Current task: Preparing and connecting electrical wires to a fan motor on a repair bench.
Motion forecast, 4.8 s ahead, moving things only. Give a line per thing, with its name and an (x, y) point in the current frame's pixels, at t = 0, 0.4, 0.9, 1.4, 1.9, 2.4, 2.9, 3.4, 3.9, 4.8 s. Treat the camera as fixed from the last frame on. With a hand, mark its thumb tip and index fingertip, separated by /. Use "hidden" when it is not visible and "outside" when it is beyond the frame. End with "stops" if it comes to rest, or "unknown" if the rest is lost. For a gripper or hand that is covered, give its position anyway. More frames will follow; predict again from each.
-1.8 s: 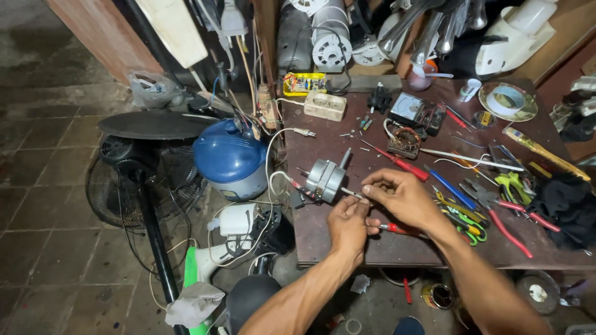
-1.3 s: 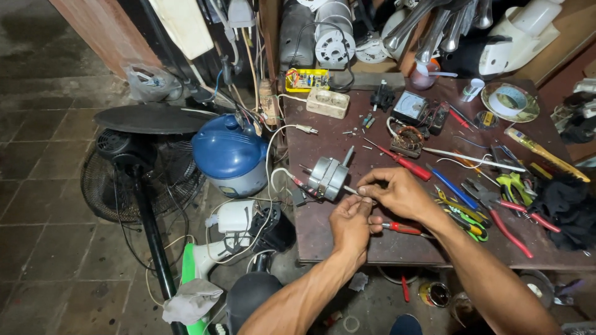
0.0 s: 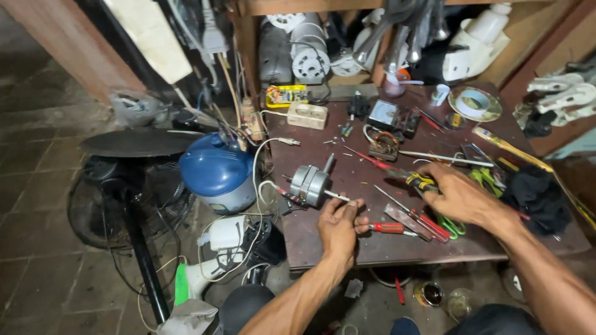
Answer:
silver fan motor with white cord: (309, 185) (308, 184) (309, 185) (309, 184) (308, 185) (310, 185) (309, 185) (308, 189) (311, 184) (260, 182)
yellow and black pliers: (415, 181) (362, 177) (365, 171) (364, 177) (362, 180) (374, 173) (411, 187) hidden hidden (417, 190)
left hand: (354, 203)/(346, 197) (354, 200)/(346, 195) (354, 202)/(346, 197) (354, 201)/(346, 198) (353, 202)/(347, 198) (354, 204)/(347, 199) (354, 219)/(360, 218) (350, 224)/(359, 236) (309, 215)/(316, 218) (260, 218)/(237, 193)
right hand: (429, 195)/(420, 173) (369, 187)/(362, 176) (373, 184)/(362, 172) (368, 189)/(362, 177) (371, 190)/(360, 183) (379, 188)/(373, 175) (403, 199)/(426, 196) (334, 192)/(292, 172) (329, 196)/(302, 172) (273, 213)/(283, 184)

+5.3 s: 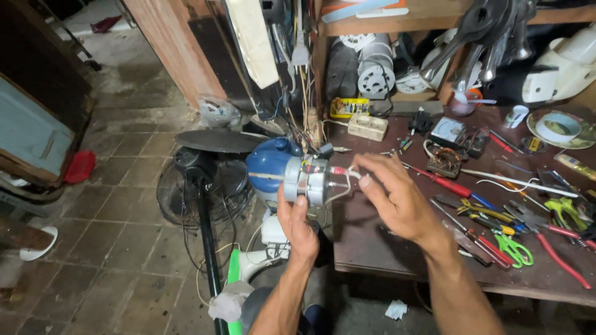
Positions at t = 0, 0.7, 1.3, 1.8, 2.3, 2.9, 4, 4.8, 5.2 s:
silver fan motor with white cord: (306, 181) (303, 174) (308, 181) (294, 180) (302, 177) (320, 183) (351, 190) (365, 182) (358, 179)
black plastic fan gearbox: (421, 122) (421, 122) (421, 122) (421, 122) (421, 122) (418, 111) (471, 199) (490, 233) (499, 257)
left hand: (305, 194)/(297, 173) (294, 189)/(301, 172) (289, 187)/(301, 176) (265, 182)/(285, 164) (277, 175)/(295, 161) (302, 170)/(318, 168) (346, 179)/(354, 180) (378, 166)/(345, 177) (366, 159)/(341, 174)
right hand: (363, 182)/(356, 163) (321, 219)/(315, 202) (327, 215)/(325, 207) (424, 189)/(425, 180) (493, 155)/(502, 149) (409, 127)/(414, 101) (520, 200)/(450, 179) (538, 233)/(472, 203) (541, 248)/(482, 219)

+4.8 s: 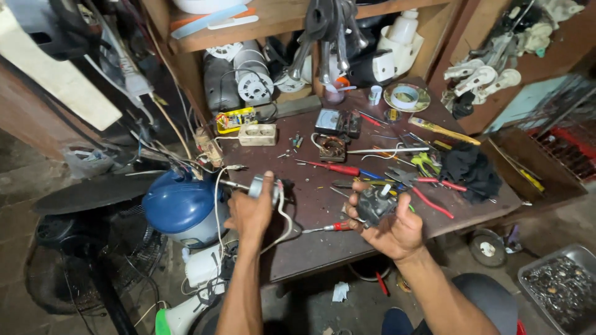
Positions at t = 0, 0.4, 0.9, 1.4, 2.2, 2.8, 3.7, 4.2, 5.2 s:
silver fan motor with white cord: (267, 191) (258, 191) (276, 189) (283, 182) stops
black plastic fan gearbox: (375, 205) (391, 222) (411, 217) (406, 277) (332, 301) (330, 297) (330, 289) (340, 286) (346, 293)
left hand: (269, 174)/(245, 193) (254, 172)/(239, 192) (283, 193)/(263, 183) (254, 206)/(253, 199) (332, 305)/(327, 288) (336, 301)/(325, 288) (330, 300)/(326, 278) (335, 294)/(341, 275) (350, 303)/(343, 278)
right hand: (405, 193)/(355, 184) (412, 205)/(366, 195) (433, 206)/(396, 195) (430, 274)/(395, 263) (373, 274)/(381, 279) (389, 278)/(390, 287) (384, 278)/(387, 286) (378, 277)/(377, 276) (376, 273)/(373, 272)

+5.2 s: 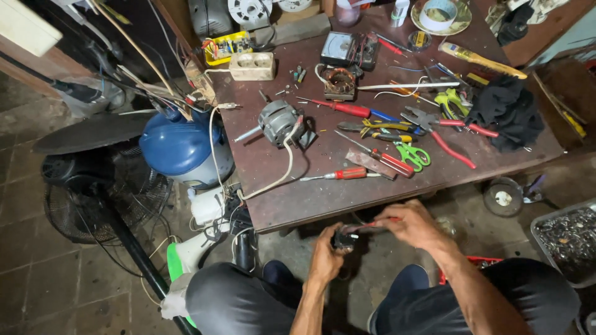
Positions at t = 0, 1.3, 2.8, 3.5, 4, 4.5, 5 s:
red toothbrush: (374, 224) (379, 232) (377, 239) (369, 240) (386, 231) (369, 245) (369, 239)
left hand: (348, 247)/(343, 224) (346, 252)/(344, 226) (355, 255)/(347, 229) (347, 248)/(339, 234) (351, 250)/(334, 231) (351, 258)/(347, 235) (352, 260)/(333, 220)
right hand: (377, 221)/(374, 220) (387, 231)/(380, 230) (388, 237)/(392, 240) (378, 241)/(379, 242) (398, 234)/(397, 232) (383, 244)/(387, 245) (390, 237)/(384, 239)

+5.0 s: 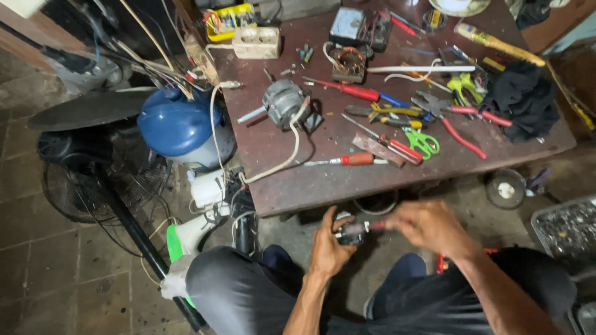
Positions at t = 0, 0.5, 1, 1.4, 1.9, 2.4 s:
red toothbrush: (372, 226) (385, 227) (403, 205) (387, 225) (368, 233) (393, 206)
left hand: (353, 246)/(336, 206) (351, 250)/(332, 203) (351, 232)/(339, 214) (330, 221)/(338, 213) (348, 224)/(343, 218) (338, 221)/(341, 224)
right hand: (394, 224)/(387, 227) (397, 223)/(399, 222) (417, 205)/(417, 206) (401, 228)/(400, 225) (385, 242)/(384, 234) (410, 218)/(402, 219)

